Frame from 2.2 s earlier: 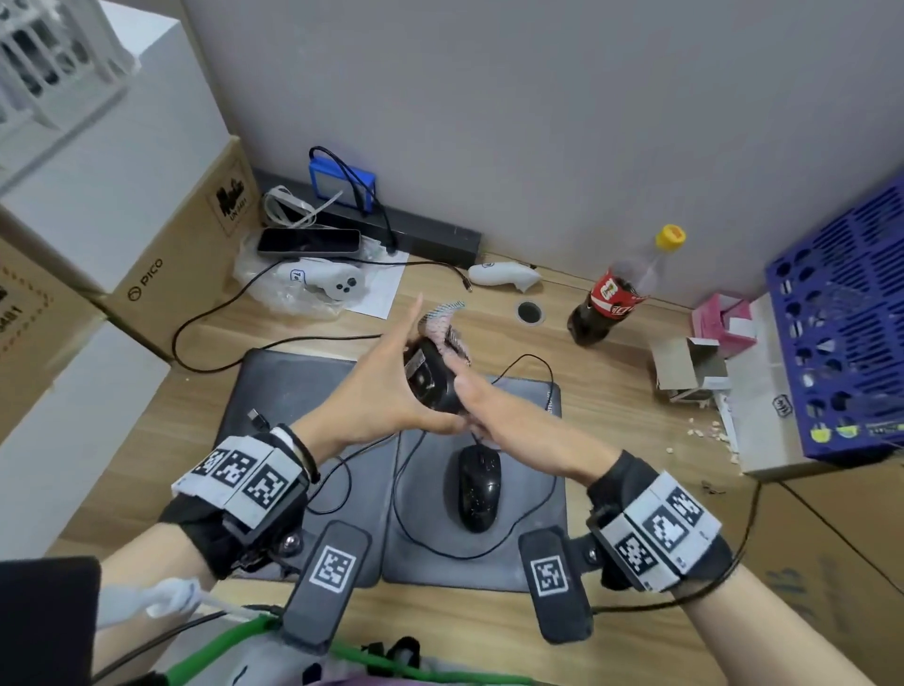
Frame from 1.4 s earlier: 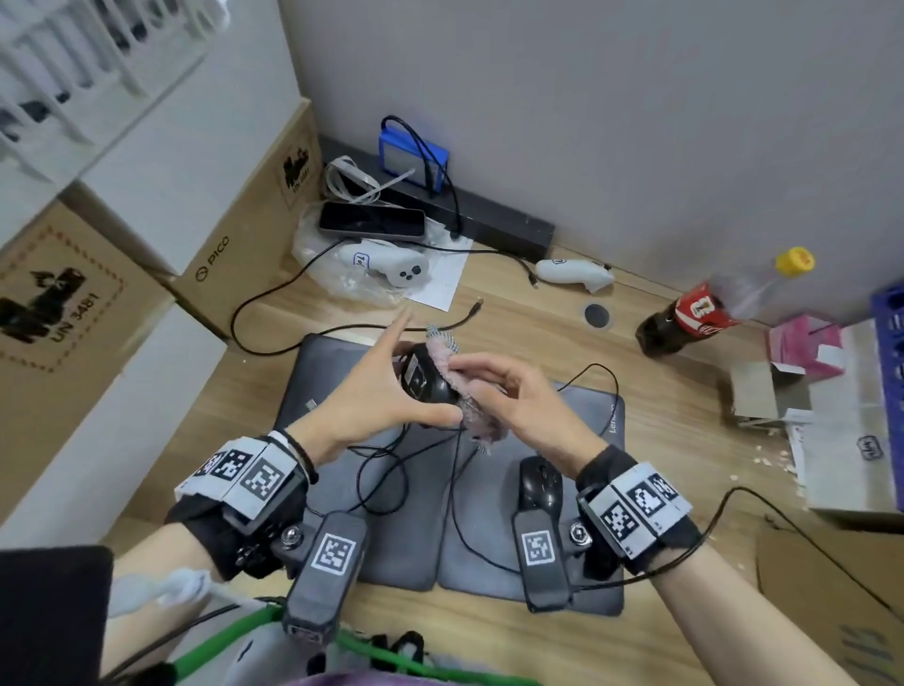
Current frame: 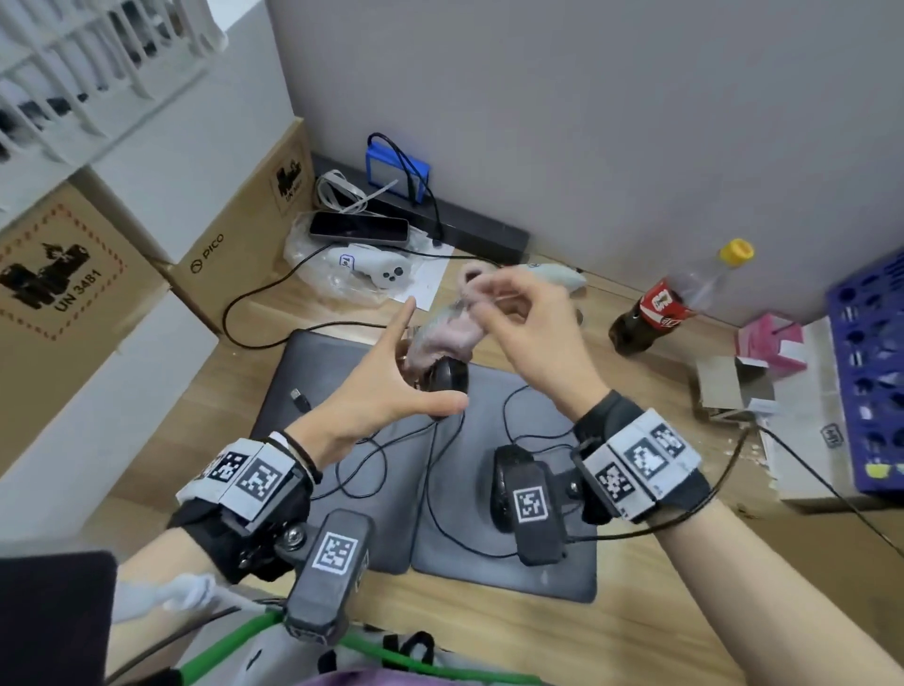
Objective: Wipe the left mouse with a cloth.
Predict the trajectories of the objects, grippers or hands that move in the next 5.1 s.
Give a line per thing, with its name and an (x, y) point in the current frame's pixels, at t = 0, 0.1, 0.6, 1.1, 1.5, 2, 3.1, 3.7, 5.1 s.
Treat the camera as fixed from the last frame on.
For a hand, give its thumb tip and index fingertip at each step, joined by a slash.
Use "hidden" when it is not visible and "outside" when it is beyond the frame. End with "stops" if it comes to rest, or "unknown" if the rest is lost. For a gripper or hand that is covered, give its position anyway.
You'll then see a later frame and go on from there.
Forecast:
black wired mouse: (444, 373) (451, 378) (492, 392) (458, 373) (444, 366) (419, 347) (437, 391) (471, 392) (477, 371)
pink patterned cloth: (448, 330) (441, 348) (498, 338) (495, 371) (481, 361) (455, 371) (466, 343) (509, 370) (502, 342)
left hand: (462, 403)/(414, 297) (469, 408)/(420, 293) (513, 452)/(478, 298) (488, 427)/(453, 290) (469, 418)/(444, 288) (446, 397)/(421, 284) (443, 453)/(451, 284) (489, 448)/(469, 286) (497, 399)/(447, 287)
right hand: (471, 299)/(462, 288) (465, 331)/(451, 339) (516, 327)/(511, 325) (493, 381)/(477, 370) (469, 366)/(461, 360) (446, 371)/(442, 372) (452, 336)/(441, 343) (499, 361)/(489, 357) (491, 341)/(479, 326)

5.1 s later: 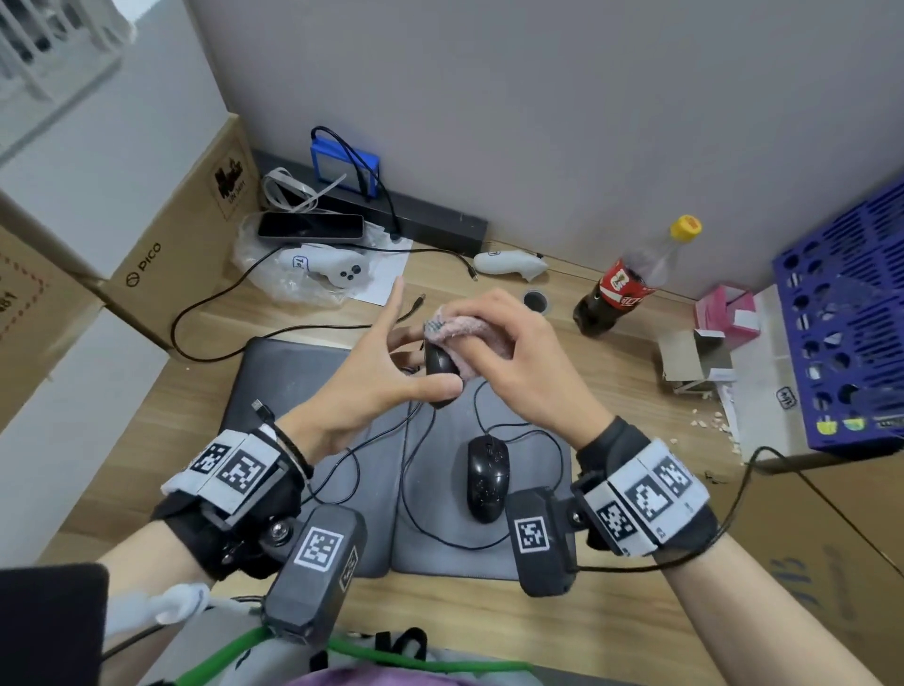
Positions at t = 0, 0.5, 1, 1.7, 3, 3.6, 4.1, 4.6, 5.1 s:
black wired mouse: (439, 368) (402, 352) (367, 343) (397, 357) (449, 385) (441, 359) (434, 349) (385, 282) (395, 309)
pink patterned cloth: (459, 337) (406, 302) (395, 302) (425, 318) (439, 333) (427, 314) (438, 320) (471, 365) (462, 332)
left hand: (460, 395)/(403, 283) (412, 381)/(385, 275) (367, 368)/(370, 265) (398, 370)/(397, 283) (447, 331)/(482, 321) (418, 300)/(472, 318) (394, 293)/(462, 323) (326, 241)/(412, 281) (343, 268)/(415, 300)
right hand: (448, 337)/(435, 323) (396, 310)/(379, 299) (389, 301)/(364, 297) (420, 317)/(395, 317) (440, 332)/(413, 320) (430, 342)/(408, 332) (449, 335)/(425, 330) (475, 373)/(450, 361) (454, 325)/(456, 309)

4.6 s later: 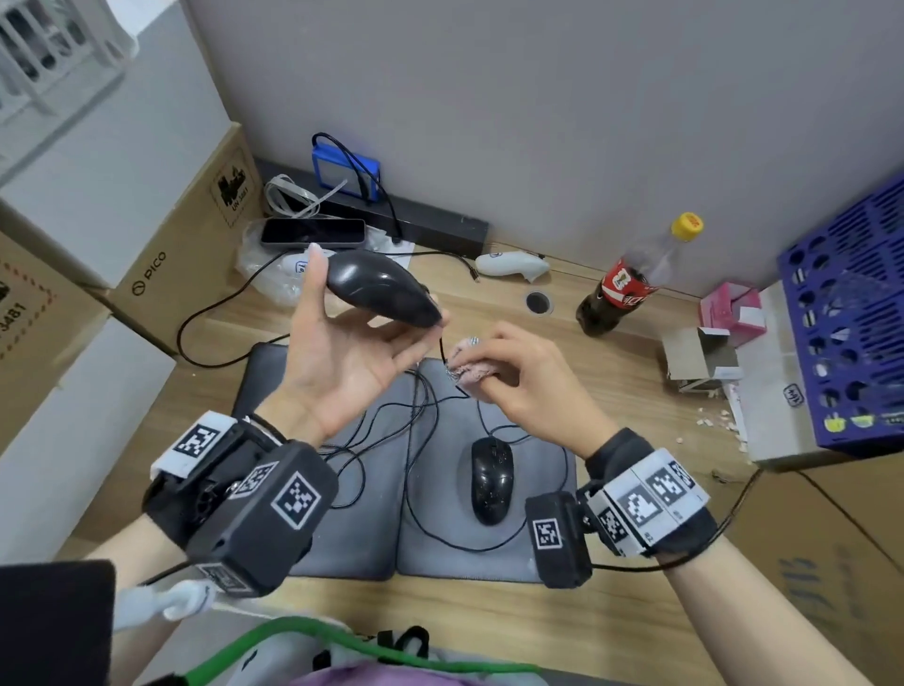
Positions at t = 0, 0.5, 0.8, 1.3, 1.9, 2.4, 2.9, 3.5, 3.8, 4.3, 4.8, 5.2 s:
black wired mouse: (383, 287) (393, 313) (382, 304) (395, 306) (394, 303) (401, 317) (402, 340) (416, 348) (402, 346) (403, 346) (395, 353) (402, 399)
pink patterned cloth: (470, 368) (460, 335) (436, 355) (437, 357) (490, 341) (457, 364) (450, 345) (469, 359) (473, 318) (412, 307) (407, 327) (403, 369)
left hand: (322, 248)/(410, 285) (340, 274)/(413, 304) (324, 271)/(410, 299) (334, 272)/(415, 299) (339, 254)/(414, 286) (358, 271)/(418, 299) (388, 281)/(437, 336) (385, 308)/(444, 339) (376, 309)/(433, 343) (368, 304)/(420, 318) (381, 306)/(424, 327) (416, 343)/(437, 352)
right hand: (475, 375)/(449, 364) (453, 328)/(454, 312) (444, 345)/(437, 333) (445, 339)/(446, 334) (493, 330)/(492, 321) (457, 344)/(447, 337) (435, 337)/(435, 326) (444, 351)/(458, 335) (474, 303)/(476, 295) (400, 308)/(390, 298) (393, 331)/(381, 323) (393, 378)/(376, 364)

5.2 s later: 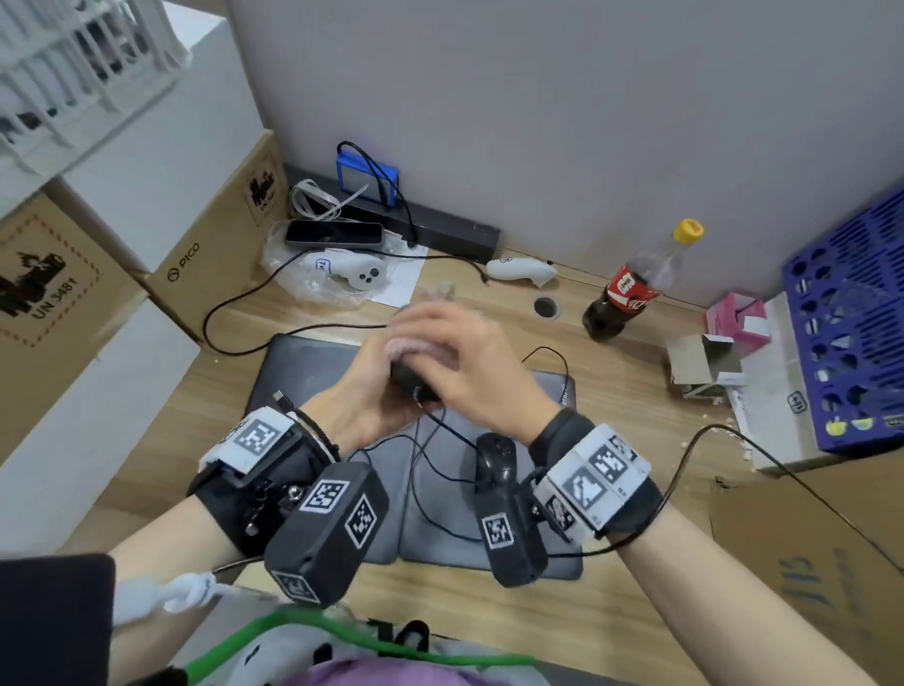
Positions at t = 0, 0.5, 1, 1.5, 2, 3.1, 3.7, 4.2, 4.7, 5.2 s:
black wired mouse: (411, 376) (427, 381) (427, 390) (440, 388) (470, 371) (494, 353) (488, 342) (488, 366) (492, 376) (509, 361)
pink patterned cloth: (414, 344) (406, 390) (452, 356) (445, 363) (460, 400) (509, 374) (512, 358) (533, 337) (509, 336) (526, 383)
left hand: (426, 326)/(445, 333) (415, 356)/(447, 371) (426, 361)/(455, 373) (440, 336)/(477, 360) (463, 355)/(489, 368) (491, 341)/(518, 354) (489, 325)/(522, 337) (492, 337)/(521, 360) (502, 331)/(532, 362) (519, 331)/(532, 359)
right hand: (404, 352)/(389, 339) (422, 421)/(381, 402) (465, 368)/(436, 319) (458, 404)/(418, 362) (482, 432)/(447, 377) (533, 411)/(502, 360) (522, 401)/(505, 349) (526, 370)/(526, 323) (509, 374)/(495, 341) (521, 388)/(519, 376)

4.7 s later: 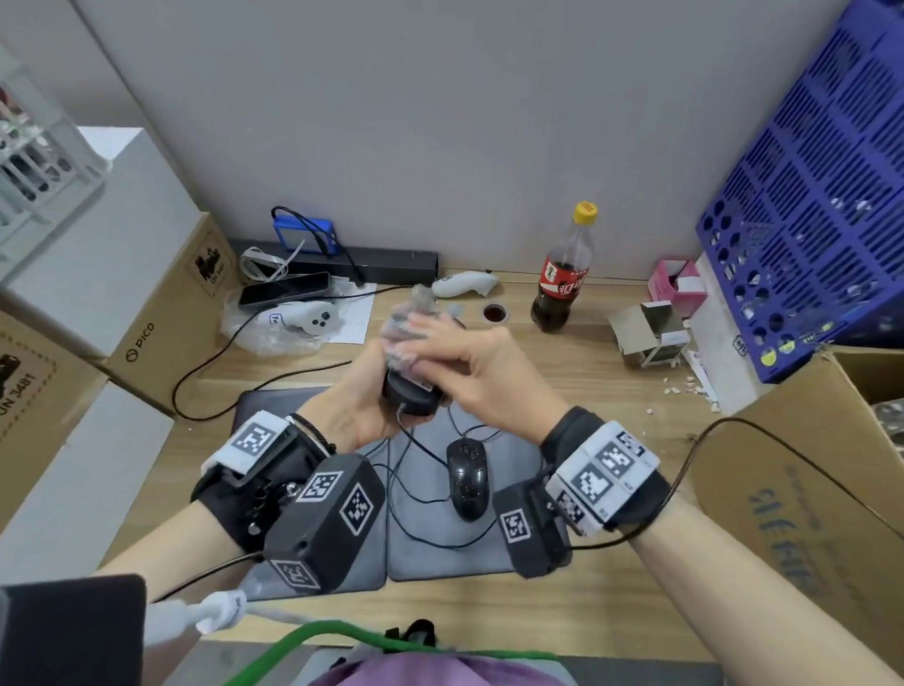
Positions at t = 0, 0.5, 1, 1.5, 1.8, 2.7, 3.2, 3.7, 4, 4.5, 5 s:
black wired mouse: (412, 376) (425, 359) (425, 379) (434, 378) (434, 376) (367, 404) (321, 424) (306, 406) (313, 398) (363, 405) (396, 399)
pink patterned cloth: (407, 334) (433, 372) (440, 342) (449, 331) (475, 347) (403, 372) (338, 378) (299, 363) (337, 359) (391, 353) (426, 381)
left hand: (415, 334)/(443, 355) (431, 331)/(443, 352) (433, 338)/(450, 358) (439, 334)/(462, 357) (440, 341)/(463, 363) (359, 358)/(391, 382) (311, 373)/(351, 394) (302, 362)/(323, 374) (307, 358)/(336, 378) (364, 362)/(383, 382) (398, 359)/(427, 375)
right hand: (414, 367)/(396, 342) (429, 378)/(427, 368) (429, 321)/(430, 320) (436, 318)/(432, 318) (462, 327)/(461, 327) (386, 363)/(389, 362) (320, 364)/(330, 363) (279, 354)/(289, 355) (326, 385)/(336, 393) (376, 338)/(382, 340) (412, 363)/(418, 366)

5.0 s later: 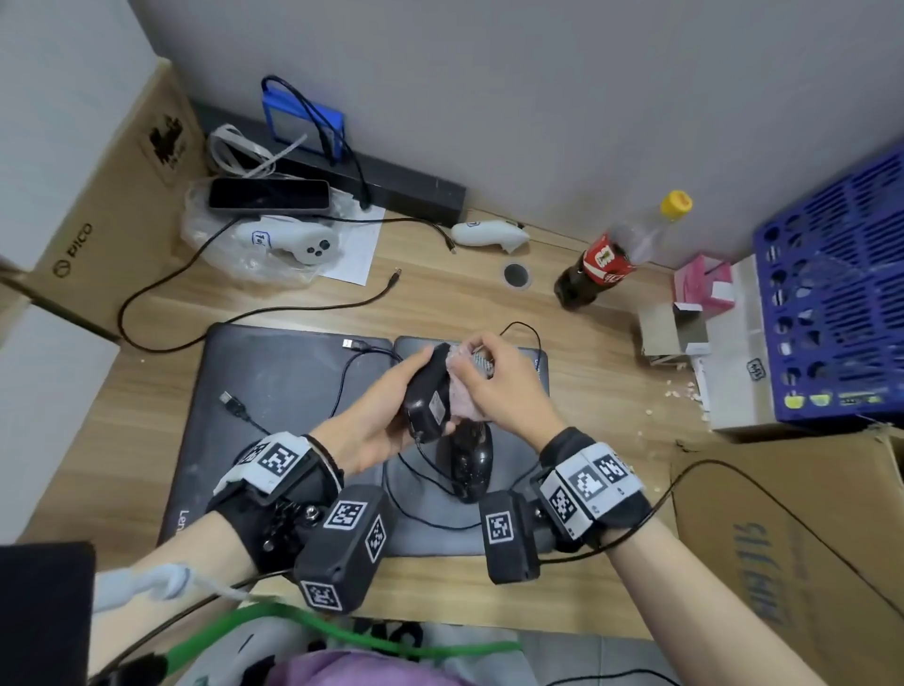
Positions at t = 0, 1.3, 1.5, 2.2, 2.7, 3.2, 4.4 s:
black wired mouse: (428, 393) (327, 403) (362, 435) (367, 437) (376, 415) (394, 406) (320, 459)
pink patterned cloth: (468, 379) (342, 413) (401, 372) (379, 370) (431, 388) (428, 352) (367, 423)
left hand: (438, 347)/(466, 369) (335, 367)/(363, 389) (363, 390)/(403, 416) (377, 392)/(403, 417) (376, 374)/(413, 394) (391, 366)/(425, 384) (317, 414)/(360, 431)
right hand: (454, 355)/(459, 358) (329, 443)/(323, 435) (383, 365)/(385, 367) (363, 382)/(361, 382) (410, 389)/(411, 391) (412, 345)/(409, 347) (359, 424)/(359, 428)

